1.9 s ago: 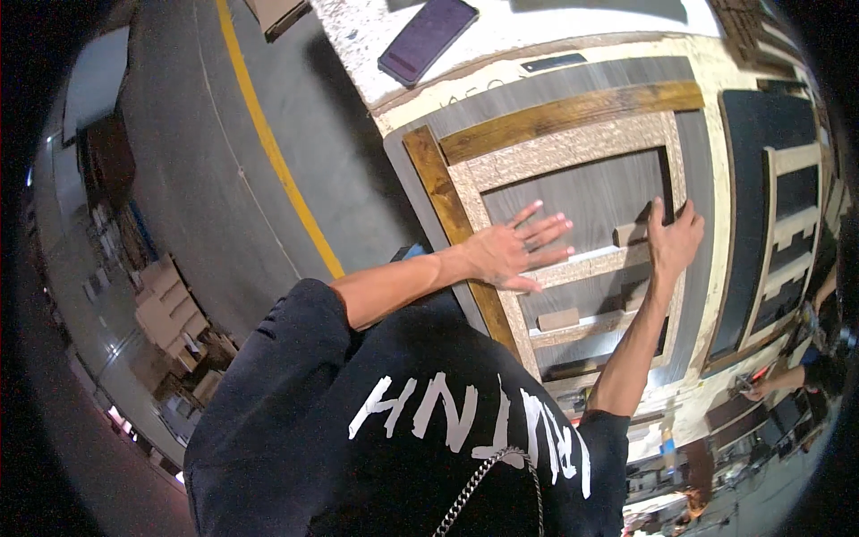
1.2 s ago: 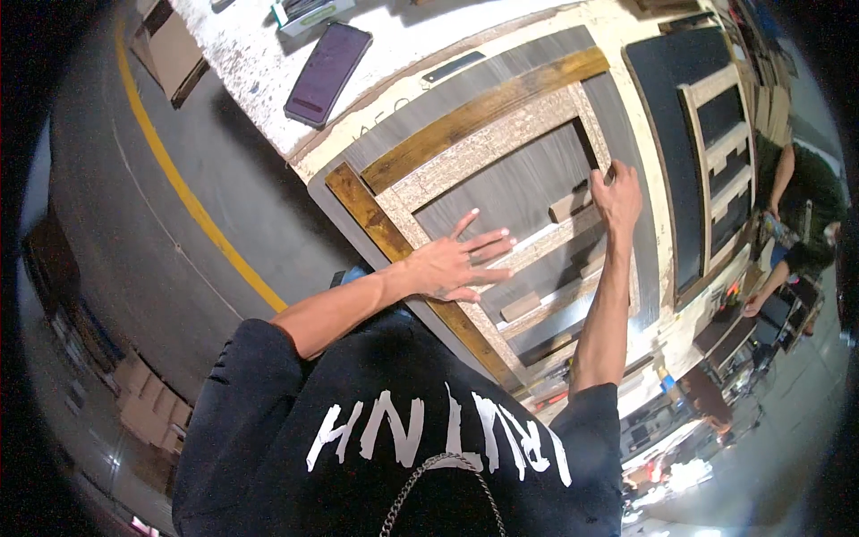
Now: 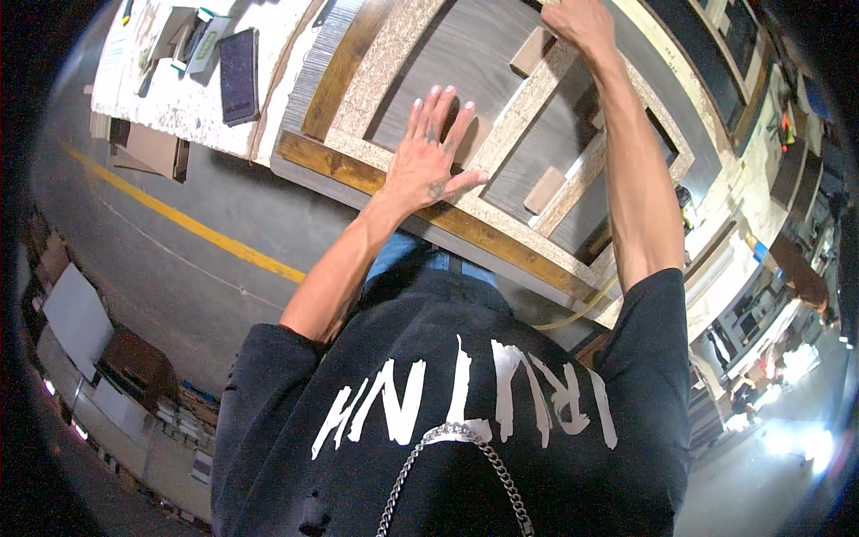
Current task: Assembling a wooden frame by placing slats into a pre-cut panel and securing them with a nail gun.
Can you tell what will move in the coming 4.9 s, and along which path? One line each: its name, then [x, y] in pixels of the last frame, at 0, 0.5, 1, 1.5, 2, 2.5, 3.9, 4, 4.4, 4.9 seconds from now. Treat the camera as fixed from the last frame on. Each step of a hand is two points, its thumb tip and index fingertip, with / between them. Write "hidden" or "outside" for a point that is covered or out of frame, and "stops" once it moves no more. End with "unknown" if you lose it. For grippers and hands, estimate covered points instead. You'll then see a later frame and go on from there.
yellow pneumatic nail gun: [685, 205] [681, 205] [677, 205] [692, 259] [495, 236] [485, 226] [472, 219] [472, 220] [518, 194] [606, 247]
left hand: [486, 180]/[469, 104] [485, 178]/[487, 122] [483, 179]/[484, 121] [483, 172]/[487, 118] [484, 168]/[492, 121] [485, 168]/[494, 121] [433, 140]/[437, 86] [430, 142]/[437, 86] [440, 143]/[453, 97] [578, 74]/[589, 23]
right hand: [553, 6]/outside [570, 2]/outside [662, 212]/[686, 215] [682, 254]/[684, 246] [517, 251]/[520, 226] [512, 242]/[518, 216] [513, 242]/[507, 216] [505, 239]/[507, 216] [531, 221]/[540, 200] [577, 249]/[589, 237]

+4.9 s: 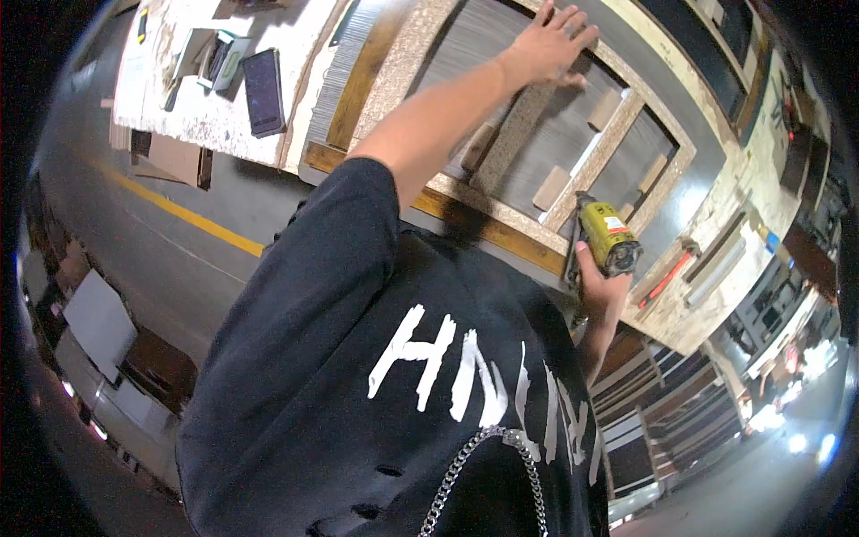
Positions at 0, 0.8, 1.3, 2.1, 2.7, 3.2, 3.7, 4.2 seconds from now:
yellow pneumatic nail gun: [605, 239] [558, 249] [485, 219] [523, 241] [675, 235] [675, 243] stops
left hand: [582, 78]/[590, 29] [576, 70]/[591, 31] [580, 71]/[592, 32] [580, 67]/[592, 30] [388, 201]/[385, 184] [380, 151]/[335, 133] [393, 151]/[348, 119] [380, 146]/[346, 114]
right hand: [582, 243]/[595, 232] [536, 266]/[551, 255] [492, 238]/[499, 217] [544, 242]/[530, 239] [657, 235]/[671, 237] [638, 216]/[645, 225] [638, 218]/[640, 236] [634, 228]/[648, 238]

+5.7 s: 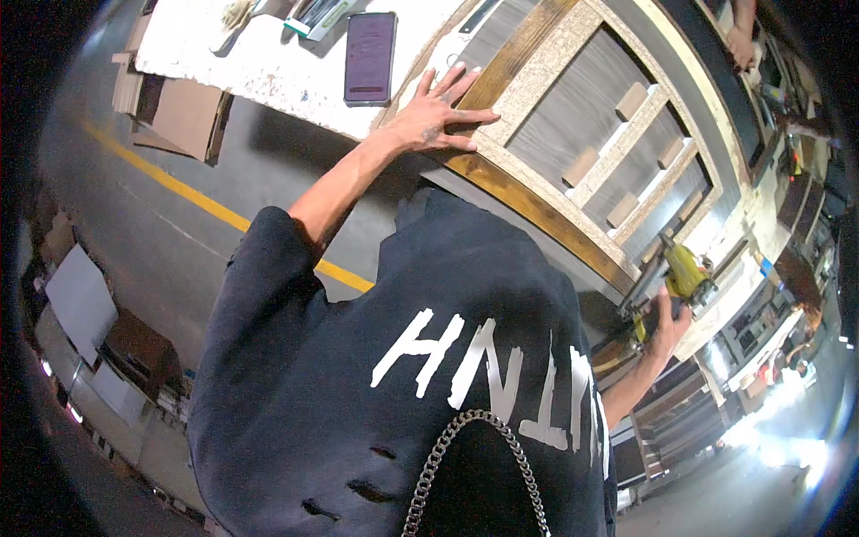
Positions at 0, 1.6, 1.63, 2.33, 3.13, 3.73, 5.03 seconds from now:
yellow pneumatic nail gun: [680, 275] [516, 165] [515, 165] [514, 164] [513, 162] [508, 156] [573, 199]
left hand: [476, 153]/[495, 119] [479, 150]/[500, 121] [479, 150]/[499, 122] [480, 151]/[501, 122] [479, 152]/[502, 123] [478, 152]/[501, 123] [386, 127]/[359, 96]
right hand: [660, 291]/[665, 291] [536, 192]/[540, 180] [536, 191]/[539, 179] [537, 192]/[538, 174] [536, 190]/[537, 172] [533, 186]/[534, 170] [552, 209]/[565, 203]

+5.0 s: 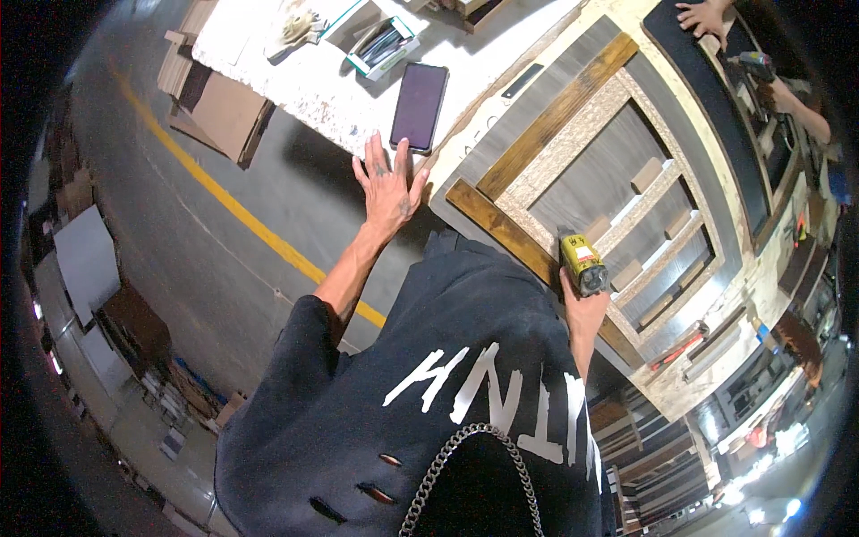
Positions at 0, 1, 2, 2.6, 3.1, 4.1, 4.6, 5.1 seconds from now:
yellow pneumatic nail gun: [582, 264] [608, 291] [690, 366] [718, 327] [714, 311] [718, 305] [723, 312] [704, 189]
left hand: [425, 172]/[405, 139] [445, 158]/[439, 129] [562, 145]/[557, 147] [706, 269]/[717, 239] [694, 247]/[701, 210] [570, 122]/[552, 81] [575, 115]/[566, 85] [615, 118]/[631, 81]
right hand: [563, 270]/[576, 265] [589, 293]/[602, 292] [677, 369]/[684, 370] [709, 335]/[716, 323] [709, 324]/[718, 302] [710, 299]/[713, 307] [713, 304]/[719, 307] [692, 199]/[706, 197]

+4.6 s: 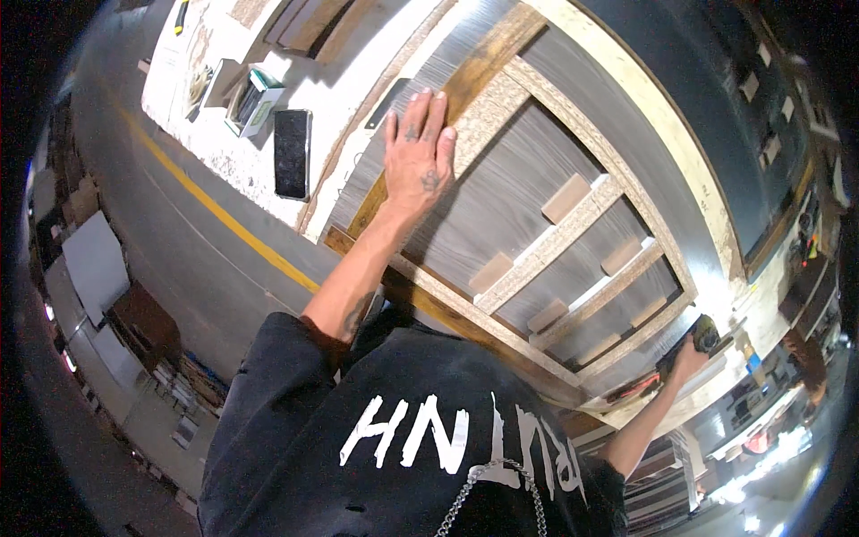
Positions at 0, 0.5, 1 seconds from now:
yellow pneumatic nail gun: [699, 337] [644, 212] [589, 136]
left hand: [451, 132]/[440, 95] [509, 125]/[535, 67] [510, 125]/[532, 70]
right hand: [687, 327]/[697, 330] [616, 232]/[652, 221] [585, 175]/[599, 137]

